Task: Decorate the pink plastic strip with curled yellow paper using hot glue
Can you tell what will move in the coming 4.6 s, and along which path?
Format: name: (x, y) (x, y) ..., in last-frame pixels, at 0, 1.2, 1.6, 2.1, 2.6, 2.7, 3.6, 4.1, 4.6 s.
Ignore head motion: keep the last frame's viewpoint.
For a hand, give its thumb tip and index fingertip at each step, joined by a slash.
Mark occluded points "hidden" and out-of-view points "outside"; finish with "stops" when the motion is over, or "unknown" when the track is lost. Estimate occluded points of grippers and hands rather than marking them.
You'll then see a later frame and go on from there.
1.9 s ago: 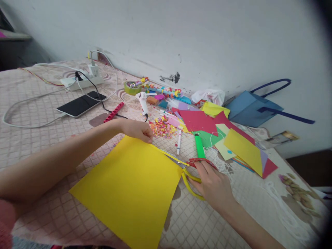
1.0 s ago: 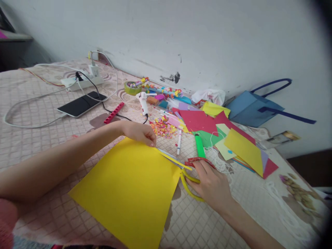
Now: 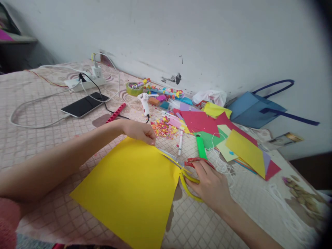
red and yellow scissors: (185, 169) (185, 169) (186, 168) (184, 168) (178, 163) stops
large yellow paper sheet: (130, 189) (129, 188) (131, 185) (130, 185) (129, 184) (129, 184) (130, 184) (128, 183) (123, 184)
left hand: (157, 147)/(150, 152) (154, 146)/(150, 149) (153, 146)/(150, 150) (153, 146)/(151, 150) (154, 145)/(149, 149) (154, 145)/(150, 149) (143, 133)/(142, 139) (140, 133)/(147, 137) (139, 131)/(146, 137)
right hand: (187, 174)/(191, 165) (187, 174)/(191, 165) (189, 172)/(191, 165) (187, 173)/(190, 164) (180, 168)/(183, 159) (179, 167)/(183, 158) (182, 165)/(184, 158) (179, 165)/(183, 156) (179, 167)/(182, 157)

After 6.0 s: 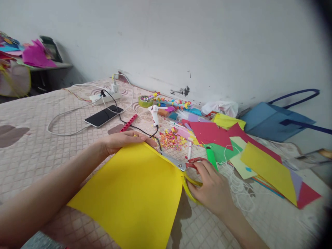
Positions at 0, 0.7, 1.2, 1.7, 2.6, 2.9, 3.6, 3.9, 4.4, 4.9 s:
red and yellow scissors: (186, 171) (196, 173) (195, 175) (191, 178) (191, 180) (188, 176) (193, 175) (194, 176) (195, 174) (190, 173)
large yellow paper sheet: (132, 193) (141, 194) (144, 202) (144, 202) (140, 200) (141, 200) (144, 192) (147, 188) (147, 189) (148, 195)
left hand: (148, 140)/(156, 146) (148, 139)/(155, 144) (165, 172)/(170, 171) (159, 154)/(160, 157) (149, 148)/(144, 148) (151, 149)/(144, 150) (150, 145)/(150, 149) (150, 142)/(150, 145) (151, 144)/(152, 146) (154, 150)/(157, 152)
right hand: (190, 178)/(192, 167) (202, 180)/(202, 167) (199, 181)/(199, 171) (196, 184)/(194, 174) (196, 186)/(194, 175) (191, 182)/(189, 169) (196, 183)/(197, 168) (198, 184)/(198, 171) (197, 180)/(201, 169) (192, 180)/(197, 168)

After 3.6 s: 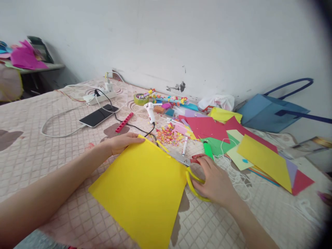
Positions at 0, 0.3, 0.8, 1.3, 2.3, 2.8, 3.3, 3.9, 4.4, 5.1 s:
red and yellow scissors: (190, 169) (191, 170) (192, 168) (187, 167) (185, 168) (186, 168) (187, 167) (185, 167) (185, 167) (183, 167)
large yellow paper sheet: (142, 188) (144, 184) (145, 185) (145, 191) (148, 195) (147, 195) (147, 195) (147, 197) stops
left hand: (146, 142)/(146, 146) (145, 139)/(146, 142) (146, 141)/(148, 143) (150, 146)/(152, 148) (150, 148)/(154, 151) (150, 148)/(154, 151) (150, 148)/(154, 151) (151, 150)/(155, 154) stops
right hand: (193, 176)/(194, 162) (195, 177)/(195, 165) (194, 173)/(198, 163) (189, 173)/(193, 162) (187, 174)/(192, 162) (189, 173)/(193, 162) (191, 172)/(194, 163) (188, 173)/(192, 163) stops

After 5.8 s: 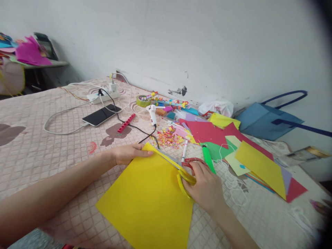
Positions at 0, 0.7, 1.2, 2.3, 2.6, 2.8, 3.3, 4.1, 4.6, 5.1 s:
red and yellow scissors: (181, 169) (180, 169) (178, 168) (177, 169) (177, 169) (177, 169) (177, 169) (177, 168) (180, 166) (187, 163)
large yellow paper sheet: (148, 199) (148, 199) (147, 200) (148, 202) (149, 202) (149, 202) (149, 203) (149, 202) (149, 203) (151, 206)
left hand: (155, 155)/(158, 159) (155, 156)/(158, 158) (155, 156)/(158, 159) (157, 159)/(161, 162) (156, 159)/(161, 163) (156, 159)/(160, 163) (157, 161)/(161, 164) (157, 161)/(161, 165) (157, 162)/(160, 162) (160, 149)/(160, 146)

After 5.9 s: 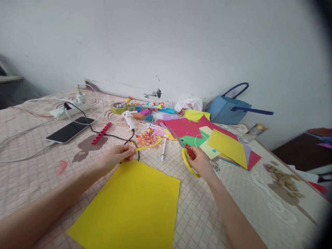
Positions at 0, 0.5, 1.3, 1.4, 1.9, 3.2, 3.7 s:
red and yellow scissors: (187, 154) (160, 171) (201, 129) (203, 129) (200, 142) stops
large yellow paper sheet: (132, 207) (130, 206) (181, 133) (184, 132) (180, 137) stops
long yellow paper strip: (148, 147) (139, 140) (124, 139) (125, 139) (127, 140) (157, 159) (144, 187)
left hand: (137, 150)/(134, 157) (130, 146)/(128, 152) (123, 139)/(122, 144) (123, 139)/(122, 144) (126, 143)/(126, 148) (143, 178)/(141, 184) (152, 159)/(153, 159)
right hand: (183, 156)/(185, 153) (164, 176)/(164, 167) (201, 134)/(201, 132) (203, 132)/(205, 131) (198, 135)/(199, 133) (179, 143)/(176, 139) (164, 150)/(162, 146)

